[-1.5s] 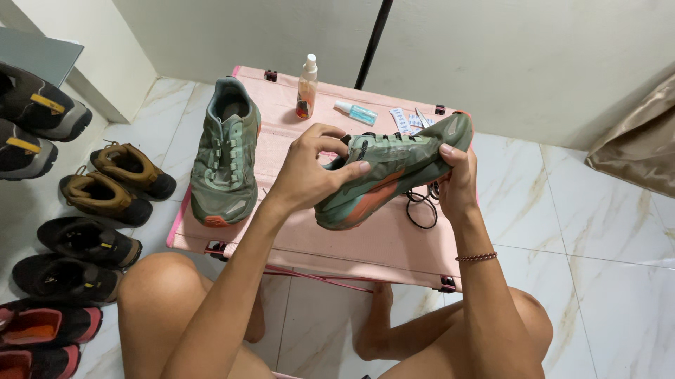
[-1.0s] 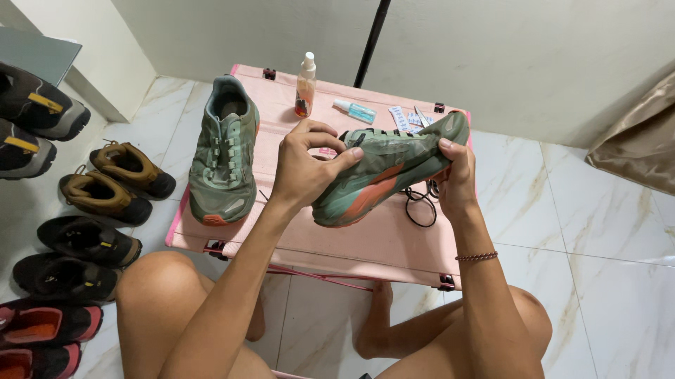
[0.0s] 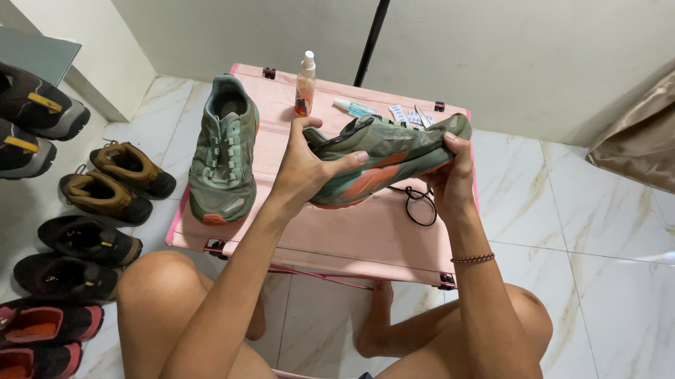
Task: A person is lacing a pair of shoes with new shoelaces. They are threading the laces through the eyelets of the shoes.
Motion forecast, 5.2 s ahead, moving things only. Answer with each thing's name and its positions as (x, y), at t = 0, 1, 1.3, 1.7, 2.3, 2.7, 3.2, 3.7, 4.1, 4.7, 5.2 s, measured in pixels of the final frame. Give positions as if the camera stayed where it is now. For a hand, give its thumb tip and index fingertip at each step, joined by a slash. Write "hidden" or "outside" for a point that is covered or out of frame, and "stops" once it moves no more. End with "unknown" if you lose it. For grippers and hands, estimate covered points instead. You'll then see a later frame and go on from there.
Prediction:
green sneaker with black laces: (386, 160) (397, 180) (381, 184) (361, 218) (359, 221) (352, 216) (347, 214) (338, 206) (343, 203) (366, 204) (363, 195)
black-handled scissors: (426, 123) (426, 123) (426, 123) (426, 123) (426, 123) (426, 123) (426, 123) (426, 123) (442, 145) (478, 144) (494, 121)
black shoelace: (388, 122) (410, 180) (396, 188) (363, 220) (357, 215) (349, 210) (343, 208) (335, 204) (338, 197) (349, 195) (346, 185)
left hand: (364, 159)/(320, 123) (347, 191)/(347, 122) (340, 163)/(341, 103) (340, 169)/(358, 131) (347, 156)/(341, 145) (341, 146)/(339, 137) (326, 158)/(334, 144) (311, 179)/(322, 144) (345, 205)/(307, 182) (366, 211)/(317, 175) (376, 197)/(342, 187)
right hand: (449, 131)/(424, 137) (448, 185)/(418, 152) (415, 220)/(398, 177) (373, 248)/(372, 236) (377, 214)/(378, 202) (380, 184)/(372, 171) (353, 178)/(351, 176) (378, 158)/(374, 149) (447, 163)/(450, 155) (444, 163)/(458, 156) (450, 148)/(462, 134)

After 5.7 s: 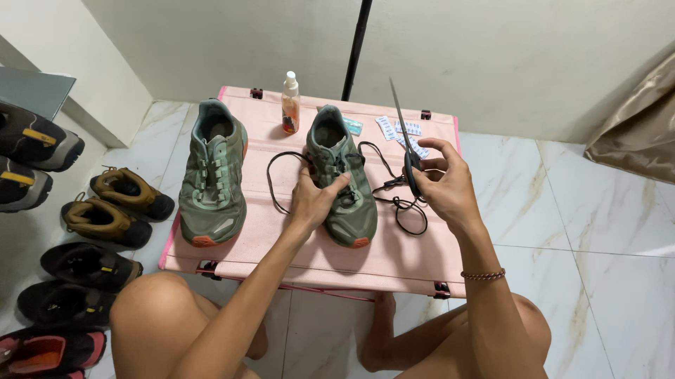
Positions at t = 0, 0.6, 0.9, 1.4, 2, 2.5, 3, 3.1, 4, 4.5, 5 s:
black-handled scissors: (408, 149) (402, 181) (410, 179) (419, 201) (405, 198) (397, 188) (399, 187) (400, 187) (421, 192) (404, 191) (408, 189)
black shoelace: (339, 171) (347, 177) (346, 178) (346, 178) (337, 178) (336, 178) (336, 177) (337, 177) (352, 175) stops
left hand: (351, 171)/(317, 168) (335, 195)/(338, 188) (344, 200)/(355, 184) (345, 195)/(348, 186) (333, 190)/(334, 185) (332, 193)/(329, 187) (331, 193)/(330, 187) (334, 192)/(331, 187) (344, 174)/(346, 181) (340, 167)/(343, 175) (333, 172)/(341, 178)
right hand: (406, 168)/(419, 144) (408, 210)/(410, 180) (415, 214)/(420, 180) (439, 227)/(435, 193) (426, 221)/(415, 191) (417, 207)/(409, 179) (429, 204)/(410, 180) (429, 204)/(412, 179) (446, 215)/(435, 186) (431, 210)/(415, 183) (434, 208)/(419, 181)

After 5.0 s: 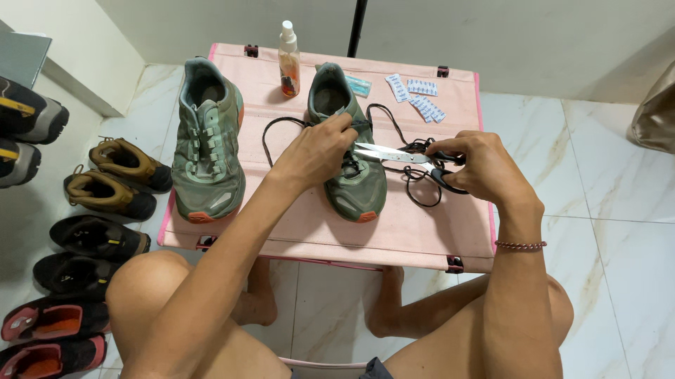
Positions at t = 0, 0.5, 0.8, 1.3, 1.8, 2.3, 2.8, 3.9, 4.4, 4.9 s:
black-handled scissors: (415, 158) (416, 159) (416, 158) (412, 159) (414, 160) (411, 157) (412, 157) (447, 123) (415, 134) (387, 148)
left hand: (332, 141)/(341, 147) (333, 154)/(348, 147) (337, 154)/(351, 143) (338, 152)/(352, 144) (337, 152)/(349, 147) (336, 151)/(349, 142) (334, 155)/(351, 143) (310, 141)/(307, 158) (333, 142)/(336, 106) (338, 120)/(340, 117)
right hand: (442, 178)/(427, 149) (439, 179)/(426, 151) (439, 177)/(425, 149) (436, 177)/(417, 151) (438, 177)/(419, 153) (435, 175)/(417, 153) (434, 175)/(419, 153) (458, 160)/(455, 126) (414, 168)/(423, 141) (386, 184)/(397, 161)

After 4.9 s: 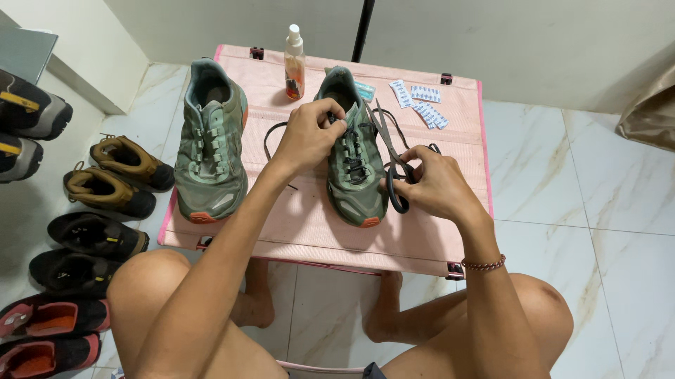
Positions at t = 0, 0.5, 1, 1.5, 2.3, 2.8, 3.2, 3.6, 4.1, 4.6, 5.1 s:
green sneaker with black laces: (352, 148) (352, 148) (352, 148) (352, 148) (352, 148) (339, 155) (336, 162) (338, 163) (338, 163) (342, 154) (341, 152)
black-handled scissors: (391, 153) (391, 158) (425, 141) (431, 136) (418, 146) (428, 154) (428, 153) (427, 154) (421, 153) (382, 128) (389, 126)
black shoelace: (351, 146) (350, 148) (347, 152) (338, 151) (339, 149) (328, 134) stops
left hand: (343, 123)/(344, 120) (349, 121)/(352, 118) (324, 149)/(318, 117) (319, 128)/(322, 129) (313, 129)/(309, 115) (355, 155)/(316, 117) (353, 160)/(317, 121) (358, 163)/(324, 117) (358, 181)/(319, 121) (361, 159)/(318, 116) (361, 158)/(318, 116)
right hand: (388, 188)/(400, 166) (383, 194)/(397, 172) (421, 160)/(437, 148) (436, 161)/(450, 141) (434, 145)/(433, 132) (369, 165)/(368, 153) (440, 165)/(441, 159) (435, 173)/(447, 159) (424, 173)/(439, 159) (392, 157)/(397, 125) (401, 155)/(400, 127)

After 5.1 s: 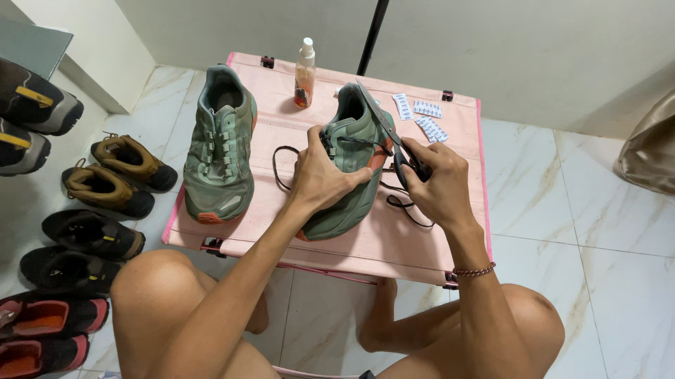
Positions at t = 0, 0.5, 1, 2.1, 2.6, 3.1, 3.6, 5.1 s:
green sneaker with black laces: (346, 163) (345, 163) (347, 164) (357, 151) (360, 147) (362, 149) (366, 153) (367, 157)
black-handled scissors: (394, 140) (381, 142) (390, 137) (403, 128) (398, 131) (401, 130) (409, 128) (417, 128)
left hand: (367, 170)/(326, 127) (367, 171)/(327, 128) (371, 175)/(330, 128) (373, 168)/(334, 108) (371, 173)/(333, 107) (372, 176)/(336, 108) (375, 185)/(345, 115) (379, 185)/(352, 116)
right hand: (404, 168)/(403, 142) (383, 172)/(390, 145) (383, 163)/(396, 141) (397, 159)/(414, 133) (399, 166)/(410, 134) (403, 165)/(413, 134) (400, 161)/(417, 131) (399, 155)/(423, 131)

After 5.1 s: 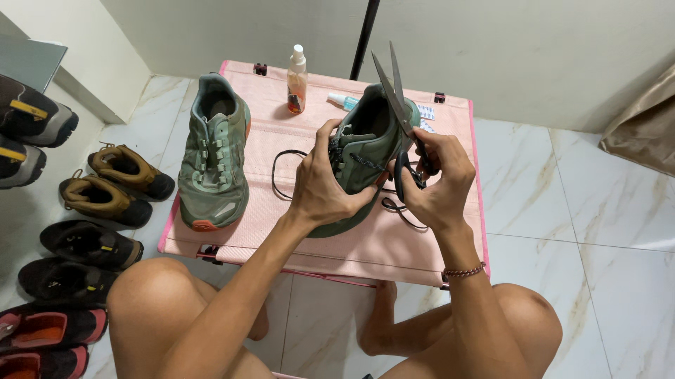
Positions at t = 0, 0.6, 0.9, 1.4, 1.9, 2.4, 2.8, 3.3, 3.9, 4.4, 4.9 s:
green sneaker with black laces: (360, 159) (355, 162) (354, 160) (349, 156) (331, 152) (328, 155) (330, 156) (329, 156) (330, 156) (334, 157) (336, 157)
black-handled scissors: (407, 128) (398, 131) (419, 121) (406, 125) (407, 127) (400, 130) (417, 121) (407, 131) (409, 137) (415, 136) (438, 132)
left hand: (372, 187)/(343, 118) (367, 188)/(335, 117) (365, 186)/(331, 115) (364, 182)/(330, 111) (348, 174)/(321, 104) (344, 177)/(320, 109) (344, 176)/(321, 111) (342, 176)/(320, 109) (344, 174)/(324, 110) (345, 178)/(329, 111) (351, 177)/(331, 110)
right hand: (391, 157)/(414, 131) (400, 163)/(411, 131) (409, 152)/(430, 125) (399, 159)/(417, 129) (406, 159)/(418, 129) (406, 162)/(411, 128) (411, 149)/(428, 123) (401, 162)/(411, 131) (408, 167)/(413, 144) (416, 164)/(417, 143) (433, 159)/(440, 136)

